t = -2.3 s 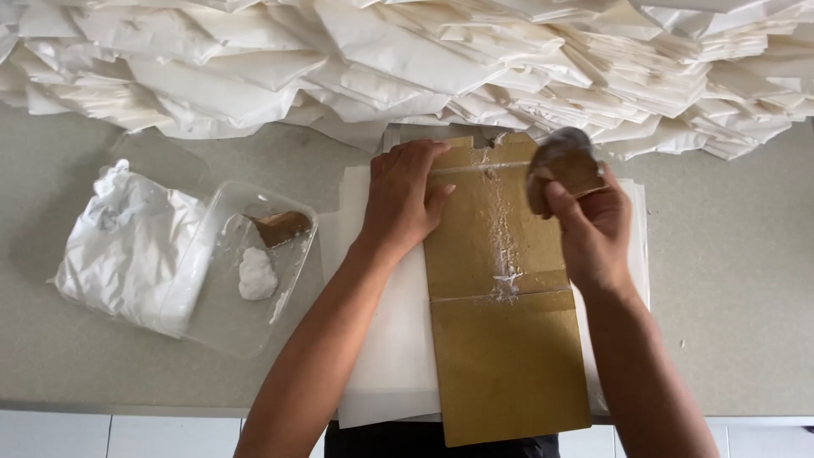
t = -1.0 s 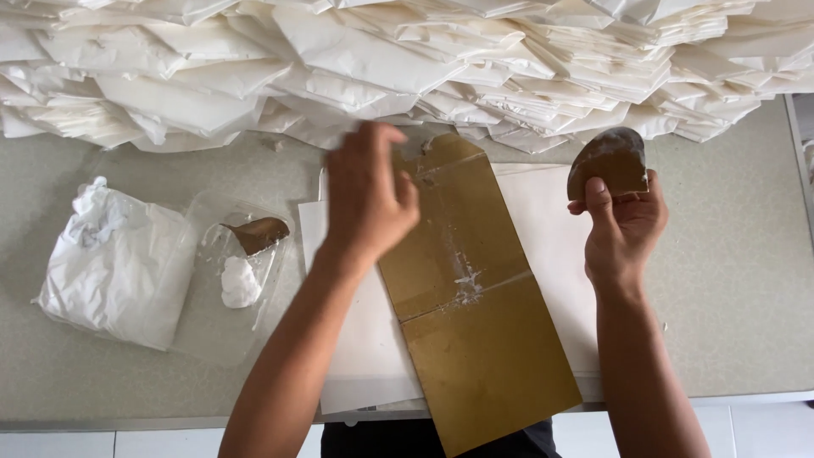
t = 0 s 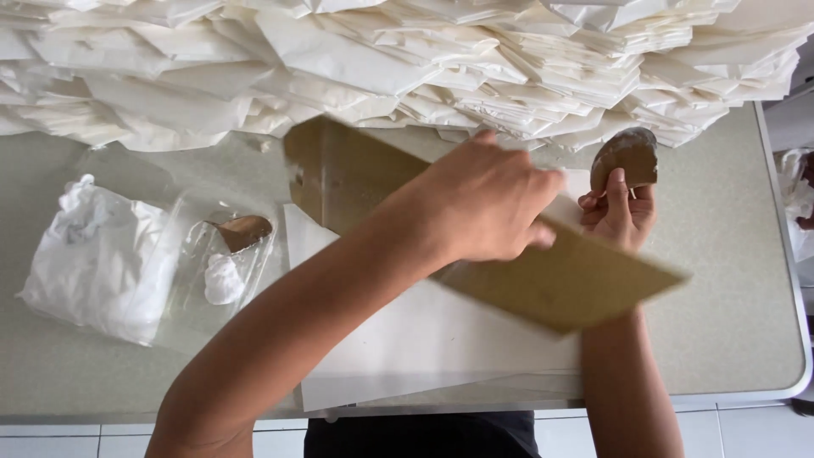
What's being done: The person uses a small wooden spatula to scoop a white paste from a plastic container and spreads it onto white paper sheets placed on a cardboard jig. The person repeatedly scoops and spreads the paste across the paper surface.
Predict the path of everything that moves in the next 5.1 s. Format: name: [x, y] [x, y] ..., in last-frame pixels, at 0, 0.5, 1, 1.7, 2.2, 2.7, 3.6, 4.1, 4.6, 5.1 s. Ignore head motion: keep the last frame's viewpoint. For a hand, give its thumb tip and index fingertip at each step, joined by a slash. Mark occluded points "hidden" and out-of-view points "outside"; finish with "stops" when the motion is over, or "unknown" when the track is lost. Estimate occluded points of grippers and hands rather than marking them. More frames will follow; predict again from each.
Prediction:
gold folding cardboard jig: [464, 229] [472, 190] [432, 213] [435, 180] [428, 184] [433, 179] [432, 182] [427, 184] stops
rounded light-brown wooden spatula: [626, 159] [636, 158] [612, 161] [621, 173] [454, 225] [432, 260] [432, 263] [415, 242] [234, 273] [248, 265]
left hand: [547, 247]/[527, 210] [427, 106]/[423, 77] [381, 177]/[377, 162] [371, 164]/[357, 161] [374, 169]/[370, 151] [391, 165]/[386, 152] [403, 160]/[393, 148] [400, 162]/[390, 151] [387, 161]/[386, 157] [397, 162]/[388, 147]
right hand: [621, 169]/[619, 177] [626, 169]/[624, 162] [607, 173]/[608, 169] [613, 183]/[617, 190] [481, 232]/[476, 228] [488, 249]/[487, 241] [454, 283]/[453, 244] [437, 251]/[429, 251] [251, 248]/[242, 263] [388, 252]/[383, 251]

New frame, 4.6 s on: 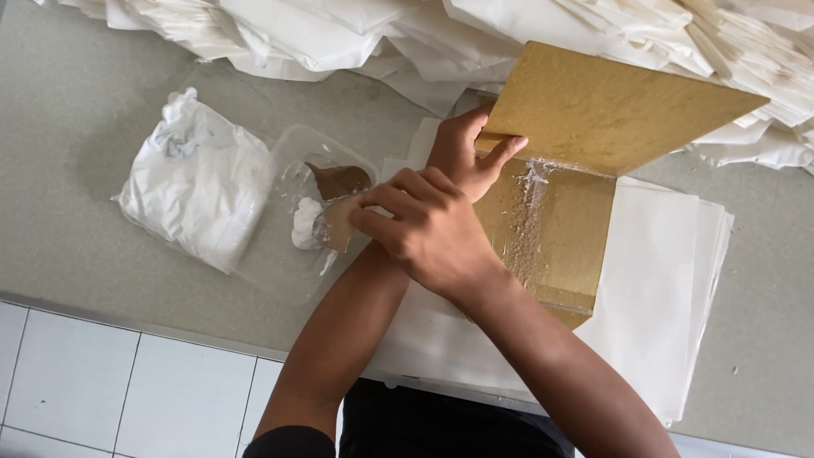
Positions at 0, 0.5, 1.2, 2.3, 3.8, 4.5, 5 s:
gold folding cardboard jig: [553, 169] [549, 167] [554, 167] [549, 162] [563, 171] [580, 175] [580, 172]
white paper sheet: [642, 293] [642, 293] [642, 293] [642, 293] [642, 293] [684, 320] [689, 301]
left hand: [525, 138]/[514, 132] [529, 140]/[521, 121] [531, 137]/[520, 128] [519, 135]/[508, 124] [525, 144]/[504, 154] [541, 142]/[528, 143] [535, 148]/[525, 149]
right hand: [370, 204]/[359, 218] [512, 239]/[509, 238] [656, 258]/[688, 218] [682, 268]/[678, 254] [659, 266]/[699, 225] [647, 252]/[672, 223] [680, 250]/[685, 216]

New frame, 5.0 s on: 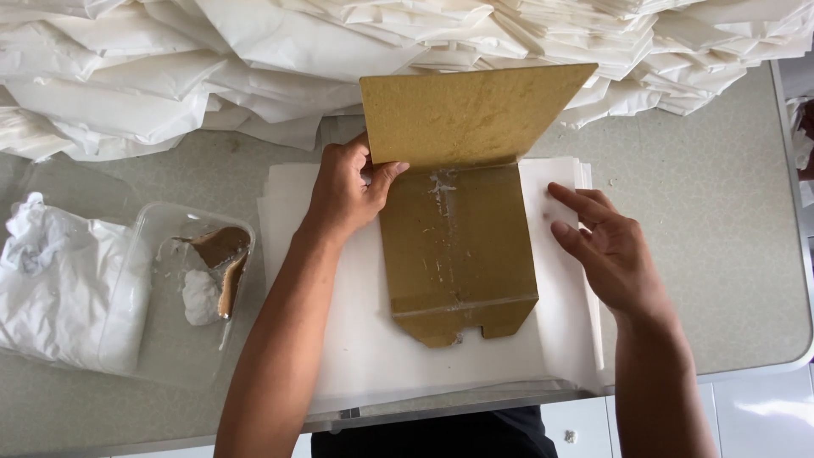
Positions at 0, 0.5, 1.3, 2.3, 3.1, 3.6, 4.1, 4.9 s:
gold folding cardboard jig: [452, 173] [445, 177] [437, 174] [441, 173] [439, 173] stops
rounded light-brown wooden spatula: [230, 288] [230, 288] [230, 288] [230, 288] [230, 288] [230, 288] [230, 288] [186, 273]
white paper sheet: [562, 277] [558, 280] [547, 295] [501, 282] [492, 279] [487, 280] [496, 282] [505, 262]
left hand: [400, 164]/[392, 166] [401, 160]/[387, 160] [395, 161]/[385, 162] [393, 160]/[380, 157] [388, 161]/[371, 141] [453, 224]/[436, 244] [455, 272]/[483, 259] [473, 275]/[480, 264]
right hand: [556, 224]/[555, 189] [558, 230]/[562, 187] [497, 248]/[501, 190] [494, 265]/[483, 199] [460, 304]/[489, 219] [457, 305]/[498, 223] [475, 245]/[495, 181] [192, 258]/[185, 261]

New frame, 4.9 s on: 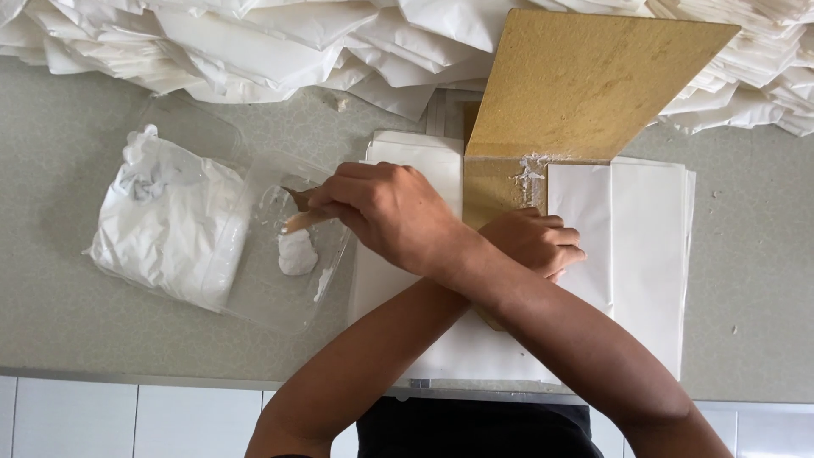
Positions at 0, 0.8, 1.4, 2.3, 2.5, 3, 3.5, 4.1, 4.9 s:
rounded light-brown wooden spatula: [305, 220] [309, 198] [614, 177] [551, 190] [565, 177] [551, 188] [547, 195] [592, 169] [629, 169]
white paper sheet: [585, 261] [588, 260] [589, 288] [592, 290] [593, 288] [594, 289] [593, 291] [591, 284] [631, 280]
left hand: [553, 269]/[561, 259] [561, 268]/[560, 265] [563, 280]/[554, 271] [563, 272]/[569, 271] [565, 272]/[568, 271] [564, 270]/[566, 273] [562, 268]/[563, 274] [564, 266]/[566, 273] [601, 298]/[602, 266]
right hand: [325, 204]/[318, 206] [355, 202]/[336, 176] [598, 191]/[617, 175] [579, 200]/[552, 190] [594, 184]/[567, 172] [581, 192]/[554, 182] [577, 196]/[555, 193] [592, 187]/[599, 168] [618, 182]/[635, 171]

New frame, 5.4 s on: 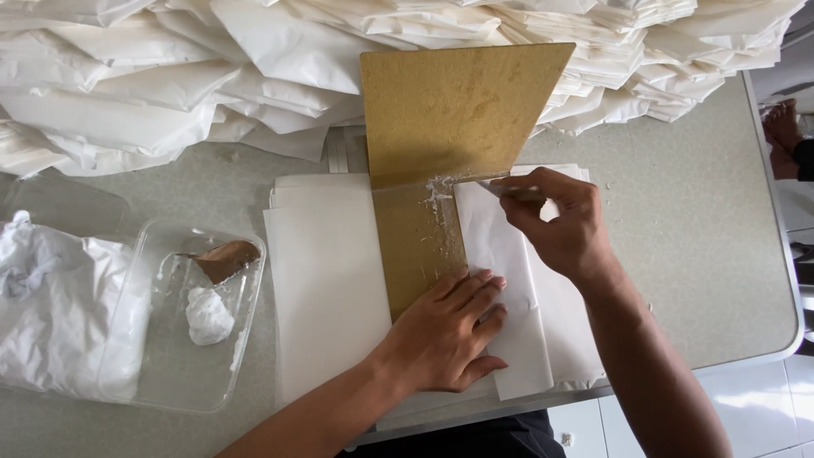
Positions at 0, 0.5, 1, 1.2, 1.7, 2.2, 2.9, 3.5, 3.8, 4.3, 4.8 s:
rounded light-brown wooden spatula: [506, 191] [462, 211] [468, 221] [493, 204] [488, 194] [495, 190] [471, 219] [461, 198] [460, 204] [468, 205] [460, 195]
left hand: [509, 364]/[498, 309] [506, 357]/[497, 311] [503, 352]/[496, 309] [504, 351]/[495, 309] [509, 366]/[496, 309] [509, 367]/[496, 309] [505, 372]/[498, 306] [506, 369]/[495, 307] [503, 366]/[494, 308] [508, 369]/[496, 309] [513, 319]/[510, 297]
right hand: [508, 202]/[496, 186] [478, 208]/[455, 208] [498, 213]/[462, 201] [481, 209]/[498, 182] [476, 206]/[519, 152] [506, 194]/[552, 120] [490, 215]/[485, 174] [486, 197]/[483, 142] [487, 201]/[468, 158] [493, 212]/[475, 167] [492, 209]/[469, 174]

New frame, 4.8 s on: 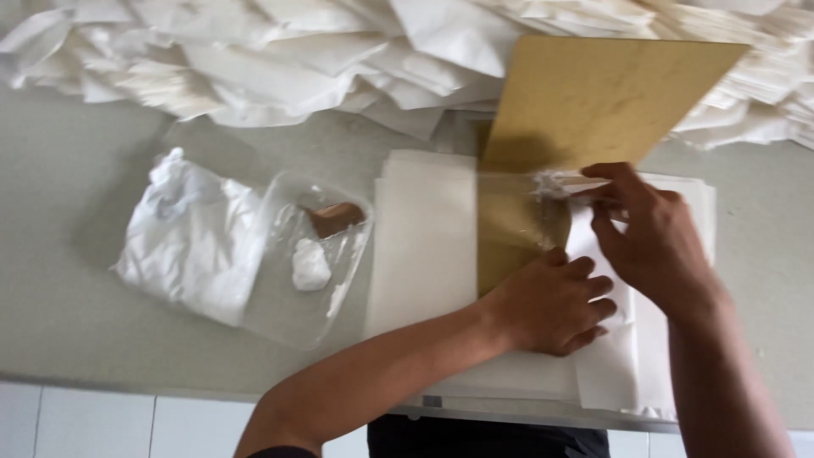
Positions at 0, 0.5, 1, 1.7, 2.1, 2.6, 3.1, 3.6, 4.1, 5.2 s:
rounded light-brown wooden spatula: [570, 193] [332, 262] [303, 278] [605, 198] [595, 205] [575, 214] [599, 228] [577, 213] [570, 190] [578, 210]
white paper sheet: [613, 299] [601, 269] [628, 298] stops
left hand: [601, 330]/[601, 308] [599, 305]/[589, 297] [593, 304]/[590, 298] [584, 308]/[578, 305] [587, 305]/[585, 305] stops
right hand: [603, 213]/[585, 173] [377, 247]/[333, 259] [316, 272]/[291, 260] [612, 211]/[619, 196] [613, 215]/[599, 210] [600, 219]/[586, 218] [622, 234]/[604, 232] [602, 212]/[581, 216] [587, 194]/[568, 190] [602, 221]/[583, 186]

